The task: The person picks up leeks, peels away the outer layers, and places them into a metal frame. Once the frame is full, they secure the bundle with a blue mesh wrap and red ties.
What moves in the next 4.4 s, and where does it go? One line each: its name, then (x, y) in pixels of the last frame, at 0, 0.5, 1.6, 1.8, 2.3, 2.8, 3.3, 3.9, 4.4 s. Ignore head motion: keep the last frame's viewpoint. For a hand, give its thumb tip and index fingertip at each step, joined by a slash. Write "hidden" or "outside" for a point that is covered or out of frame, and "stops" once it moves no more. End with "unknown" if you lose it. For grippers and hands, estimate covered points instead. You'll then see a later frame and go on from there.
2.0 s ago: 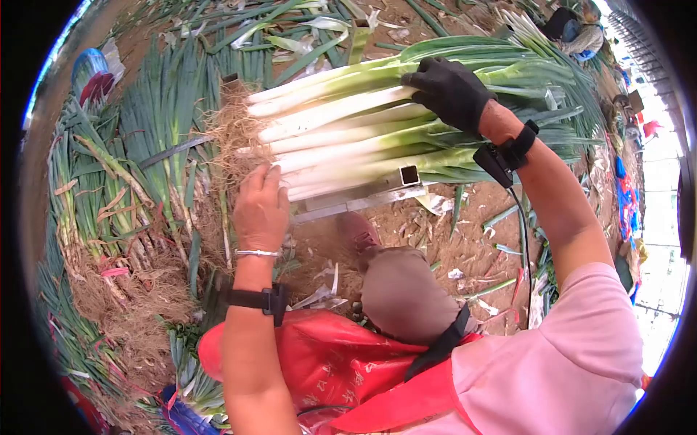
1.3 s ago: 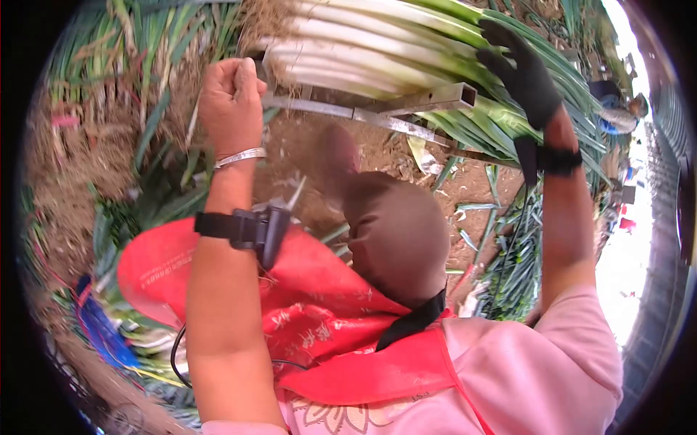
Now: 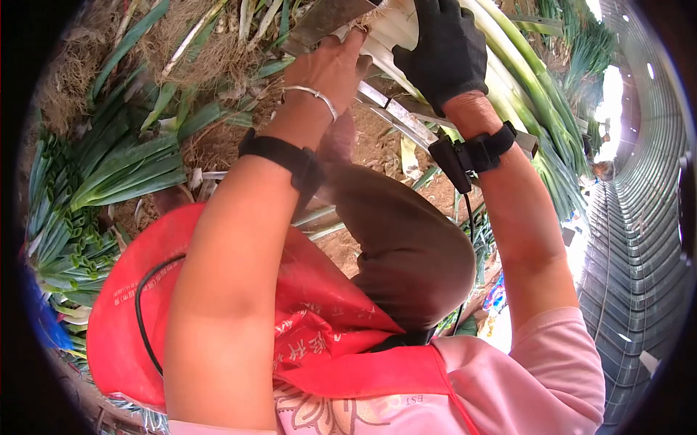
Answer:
leek with curved white stem: hidden hidden hidden hidden hidden hidden hidden (69, 204) (53, 205)
left hand: (364, 58)/(359, 34) (353, 42)/(348, 43) (342, 70)/(348, 48) (411, 60)/(416, 40) (454, 18)/outside (442, 53)/(444, 23) (49, 286)/(51, 311) (52, 254)/(49, 255) unknown
right hand: (406, 40)/outside (416, 41)/outside (395, 37)/outside (409, 40)/outside (535, 114)/(543, 94) (524, 96)/(529, 81) (517, 18)/outside (91, 202)/(79, 177) (44, 221)/(35, 212)

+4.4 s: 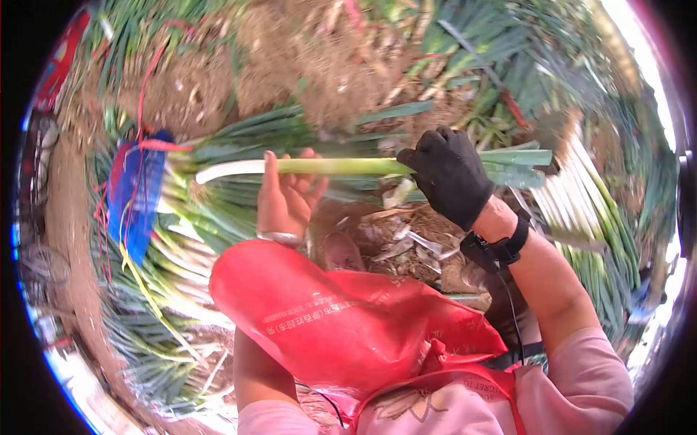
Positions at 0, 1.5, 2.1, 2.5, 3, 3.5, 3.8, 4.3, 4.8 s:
leek with curved white stem: (370, 166) (662, 279) (615, 209) (598, 183) (614, 197) hidden hidden hidden hidden
long trimmed leek: hidden hidden hidden hidden hidden hidden hidden (220, 206) (257, 189)
left hand: (268, 159)/(294, 159) (441, 27)/(443, 22) (414, 199)/(401, 188) (336, 261)/(327, 254) (312, 280)/(303, 278) (266, 231)/(258, 242) (205, 210)/(189, 232) (213, 183)/(207, 213) (300, 223)/(301, 214)
right hand: (418, 171)/(408, 158) (651, 306)/(664, 290) (612, 226)/(615, 211) (606, 210)/(606, 198) (614, 213)/(615, 195) (619, 206)/(621, 195) (614, 182)/(615, 166) (490, 141)/(482, 123) (262, 216)/(268, 180)

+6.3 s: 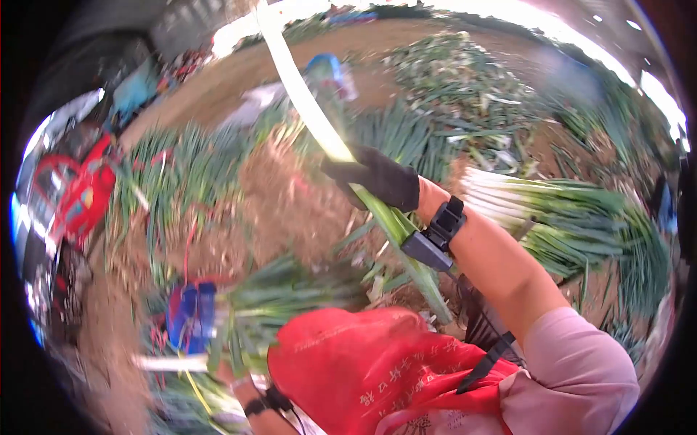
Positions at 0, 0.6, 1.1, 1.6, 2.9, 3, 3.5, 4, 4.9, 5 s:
long trimmed leek: (348, 165) (574, 148) (539, 184) (532, 186) hidden hidden hidden hidden hidden hidden
white and green leek: hidden hidden (247, 305) (376, 179) (542, 75) (548, 113) (538, 158) (539, 168) (531, 169) (532, 165)
leek with broad green leaves: (218, 364) (225, 341) (235, 313) (346, 198) (433, 133) (468, 160) (498, 201) (500, 205) (495, 197) (496, 193)
left hand: (229, 349)/(221, 345) (240, 333)/(226, 334) (251, 297)/(237, 302) (352, 177)/(346, 174) (395, 71)/(406, 77) (433, 111)/(442, 118) (471, 172)/(474, 176) (479, 178)/(481, 190) (479, 177)/(481, 187) (480, 175)/(482, 184)
right hand: (328, 175)/(332, 177) (573, 159)/(564, 131) (533, 186)/(528, 177) (520, 187)/(517, 182) (550, 88)/(543, 81) (540, 120)/(531, 110) (536, 177)/(534, 166) (529, 181)/(531, 179) (526, 178)/(530, 178) (535, 172)/(536, 166)

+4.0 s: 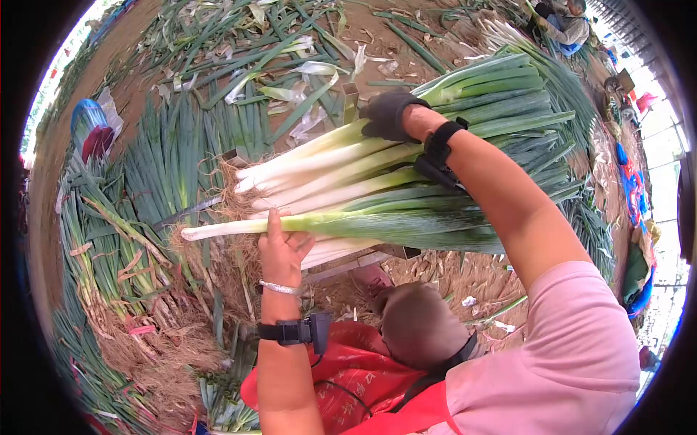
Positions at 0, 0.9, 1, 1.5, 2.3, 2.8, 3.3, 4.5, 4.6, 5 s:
white and green leek: (381, 123) (364, 125) (363, 123) (367, 120) (374, 115) (341, 137) (341, 137) hidden hidden hidden
leek with broad green leaves: (338, 223) (320, 220) (318, 221) (359, 138) (400, 73) (390, 99) (365, 120) hidden hidden hidden
left hand: (274, 210)/(292, 214) (273, 210)/(289, 212) (271, 215)/(285, 213) (324, 186)/(326, 180) (330, 144)/(335, 128) (318, 166)/(306, 154) (321, 174)/(306, 172) (274, 226)/(258, 208) (232, 329)/(214, 314) outside
right hand: (369, 130)/(369, 118) (359, 128)/(367, 114) (372, 115)/(370, 97) (400, 152)/(373, 124) (422, 89)/(406, 62) (422, 107)/(398, 84) (377, 135)/(359, 112) (372, 117)/(370, 92) (357, 116)/(348, 86) (295, 385)/(266, 335)

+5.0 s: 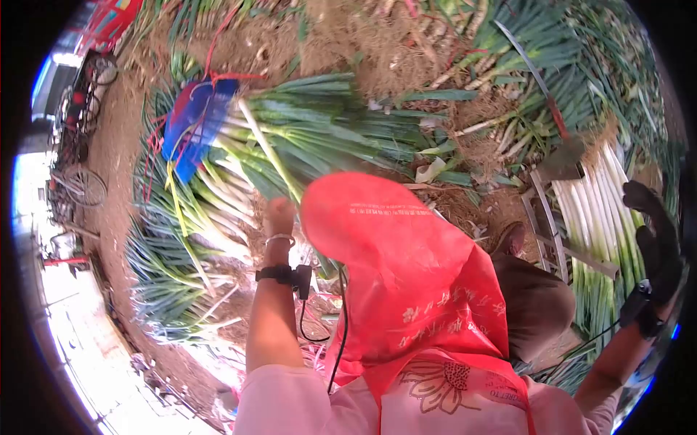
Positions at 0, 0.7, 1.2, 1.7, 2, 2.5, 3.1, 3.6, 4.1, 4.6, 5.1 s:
thick leek with roots: (292, 187) (257, 154) outside (671, 283) hidden (643, 281) (638, 267) (637, 267) (615, 268) (614, 273) (621, 293)
left hand: (294, 202)/(291, 199) (265, 153)/(261, 162) unknown
right hand: (648, 245)/(646, 215) (526, 180)/(522, 155) unknown

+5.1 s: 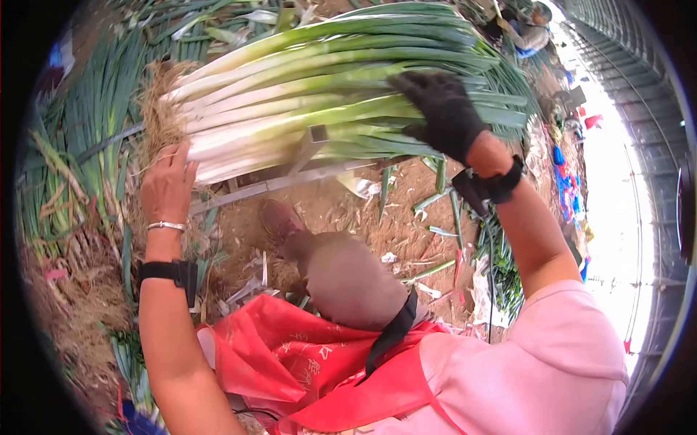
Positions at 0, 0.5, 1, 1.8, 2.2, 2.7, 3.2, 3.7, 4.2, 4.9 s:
thick leek with roots: (365, 110) (363, 108) (328, 120) (310, 124) hidden hidden hidden hidden hidden hidden
slender leek with roots: hidden hidden hidden hidden hidden hidden hidden (182, 423) (207, 423) outside
slender leek with roots: hidden hidden hidden hidden hidden hidden hidden (186, 426) (206, 426) hidden
left hand: (193, 163)/(186, 144) (186, 164)/(180, 144) (186, 167)/(180, 149) (187, 177)/(177, 161) (175, 178)/(161, 167) (194, 413)/(194, 419) (152, 391)/(164, 404) (172, 421)/(179, 427) (206, 419)/(209, 420) outside
right hand: (406, 125)/(391, 82) (422, 121)/(418, 99) (349, 132)/(344, 101) (356, 130)/(338, 101) (354, 121)/(334, 99) (180, 219)/(143, 196) (140, 303)/(127, 287) (146, 306)/(134, 301) (145, 316)/(133, 312) unknown

